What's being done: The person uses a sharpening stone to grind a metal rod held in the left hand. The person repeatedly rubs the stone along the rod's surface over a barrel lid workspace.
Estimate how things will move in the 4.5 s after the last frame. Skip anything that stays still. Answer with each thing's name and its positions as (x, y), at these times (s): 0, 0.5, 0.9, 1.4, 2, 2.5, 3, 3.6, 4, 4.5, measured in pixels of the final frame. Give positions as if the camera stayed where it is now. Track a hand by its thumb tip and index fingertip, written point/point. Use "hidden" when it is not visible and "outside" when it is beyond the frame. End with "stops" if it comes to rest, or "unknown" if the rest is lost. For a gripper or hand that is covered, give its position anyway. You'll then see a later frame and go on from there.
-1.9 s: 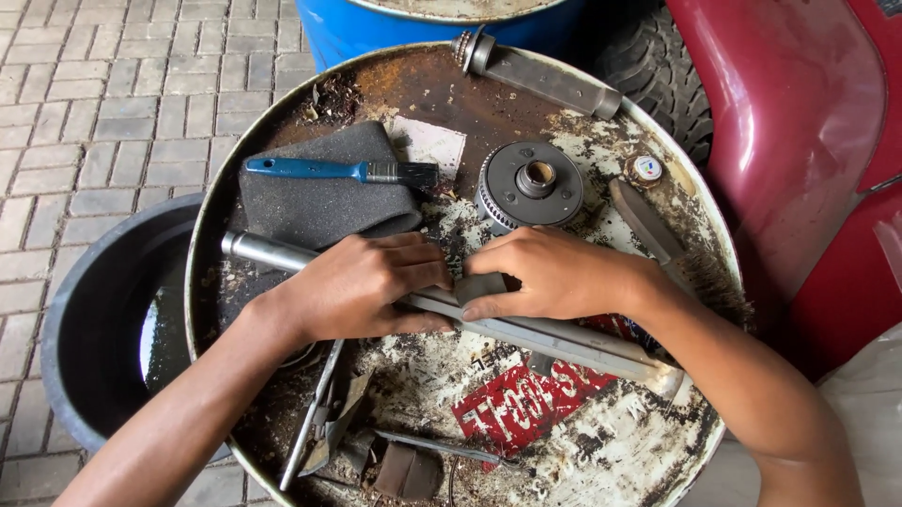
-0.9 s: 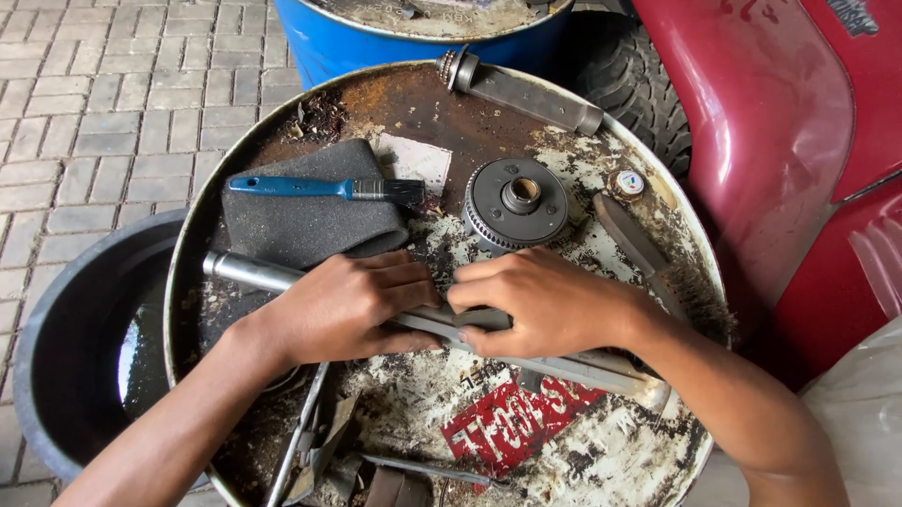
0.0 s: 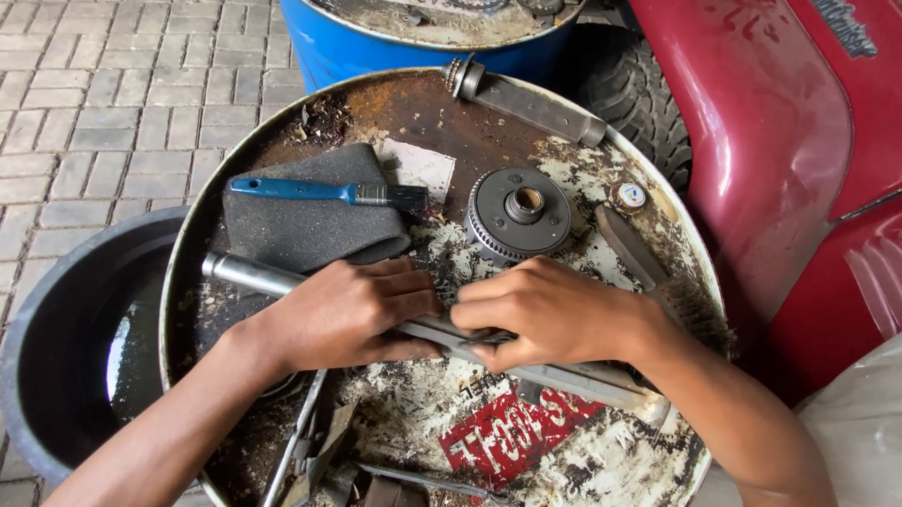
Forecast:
small dark gray abrasive piece: (483, 338) (490, 341) (490, 342) (478, 347) (494, 339) (487, 319) (488, 332) (475, 336) (473, 328) (461, 332)
right hand: (478, 344)/(485, 344) (480, 345)/(490, 344) (484, 350)/(490, 350) (471, 350)/(477, 349) (485, 350)/(491, 346) (468, 336)/(465, 326) (486, 341)/(462, 332) (476, 352)/(460, 336) (472, 354)/(452, 310) (463, 357)/(447, 317)

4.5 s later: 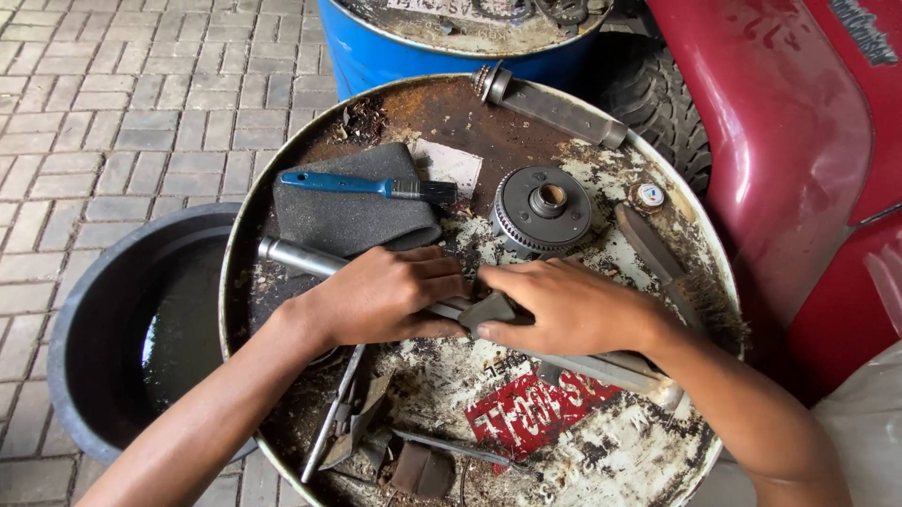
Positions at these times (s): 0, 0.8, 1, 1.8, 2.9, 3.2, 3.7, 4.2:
small dark gray abrasive piece: (488, 311) (501, 307) (492, 309) (475, 320) (483, 315) (498, 297) (504, 300) (517, 299)
left hand: (463, 339)/(467, 292) (461, 345)/(468, 291) (459, 345)/(465, 291) (458, 339)/(456, 289) (458, 346)/(458, 295) (463, 347)/(461, 292) (468, 349)/(463, 324) (474, 318)/(472, 303)
right hand: (489, 332)/(473, 299) (493, 329)/(475, 296) (487, 329)/(478, 307) (482, 345)/(491, 312) (488, 332)/(475, 311) (496, 312)/(482, 305) (507, 321)/(500, 312) (518, 307)/(506, 307)

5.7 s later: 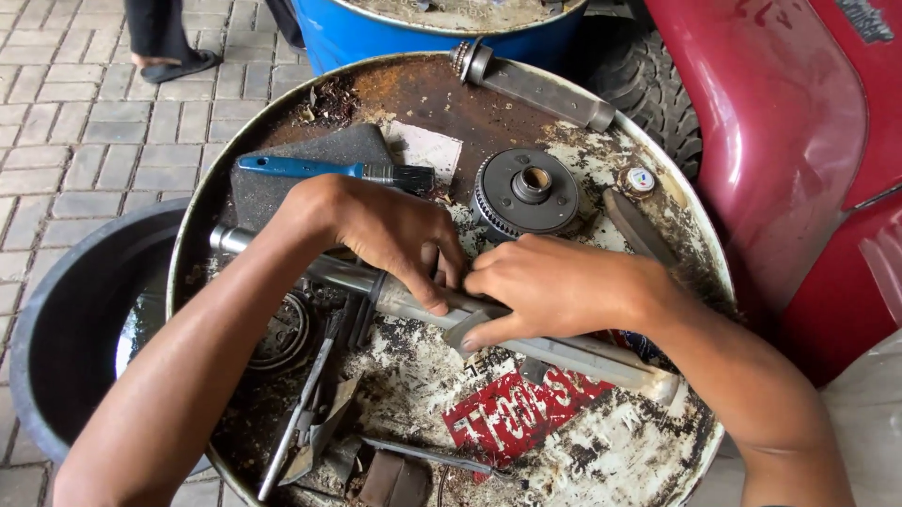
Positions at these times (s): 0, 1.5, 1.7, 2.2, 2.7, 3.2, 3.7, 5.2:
small dark gray abrasive piece: (468, 331) (477, 315) (475, 316) (468, 322) (471, 319) (488, 310) (496, 310) (476, 321)
right hand: (467, 347)/(488, 313) (474, 322)/(471, 307) (470, 332)/(472, 311) (473, 336)/(463, 299) (480, 322)/(472, 301) (487, 323)/(488, 312) (486, 326)/(495, 315) (467, 333)/(460, 316)

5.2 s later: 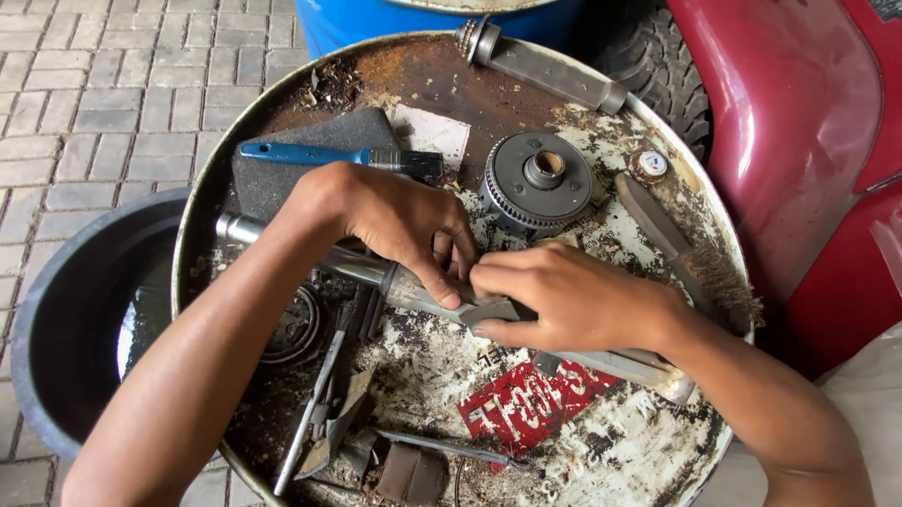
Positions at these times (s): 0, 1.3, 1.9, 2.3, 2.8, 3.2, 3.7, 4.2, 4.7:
small dark gray abrasive piece: (489, 313) (513, 286) (490, 302) (511, 319) (502, 322) (520, 325) (517, 312) (517, 288) (516, 302)
left hand: (463, 320)/(465, 293) (460, 316)/(458, 292) (460, 314)/(458, 294) (453, 307)/(455, 300) (452, 309)/(455, 299) (453, 303)/(457, 296) (450, 304)/(451, 297) (452, 304)/(465, 297) (462, 313)/(464, 295)
right hand: (481, 324)/(471, 308) (502, 303)/(476, 271) (511, 301)/(485, 314) (527, 324)/(504, 317) (500, 310)/(484, 326) (512, 316)/(496, 330) (521, 311)/(501, 317) (493, 317)/(483, 300) (502, 314)/(470, 298)

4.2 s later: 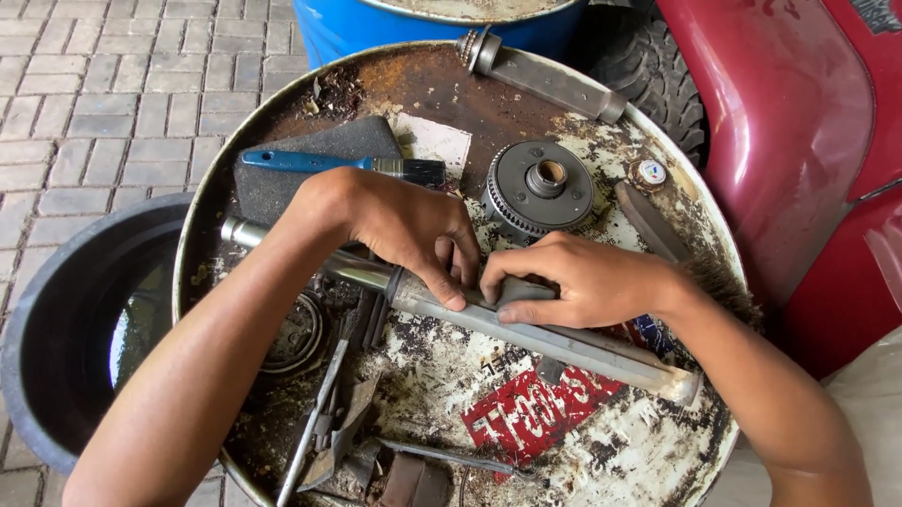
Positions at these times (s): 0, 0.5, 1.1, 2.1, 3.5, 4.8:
small dark gray abrasive piece: (523, 294) (522, 309) (509, 310) (494, 309) (502, 319) (505, 296)
left hand: (460, 311)/(470, 303) (469, 320)/(470, 301) (467, 323)/(467, 300) (464, 321)/(464, 299) (467, 320)/(456, 295) (455, 314)/(451, 297)
right hand: (500, 323)/(488, 306) (509, 321)/(476, 305) (497, 328)/(472, 302) (486, 335)/(478, 316) (497, 344)/(495, 310) (494, 322)/(490, 315)

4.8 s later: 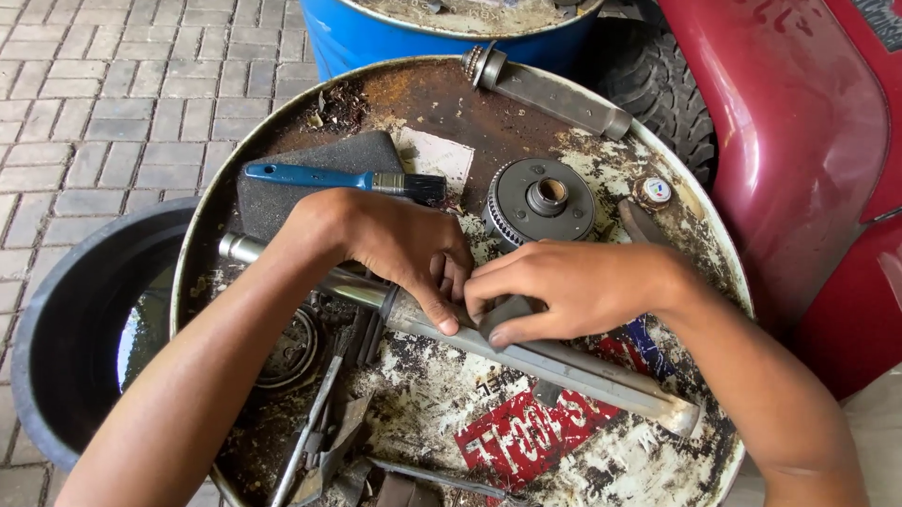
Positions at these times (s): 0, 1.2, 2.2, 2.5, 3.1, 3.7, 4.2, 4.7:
small dark gray abrasive piece: (505, 318) (489, 332) (485, 326) (507, 332) (480, 338) (471, 336) (471, 335) (489, 339)
right hand: (492, 345)/(489, 337) (480, 364)/(485, 332) (477, 358)/(469, 326) (494, 364)/(512, 337) (478, 360)/(489, 328) (469, 351)/(473, 316) (470, 351)/(473, 319) (494, 356)/(501, 332)

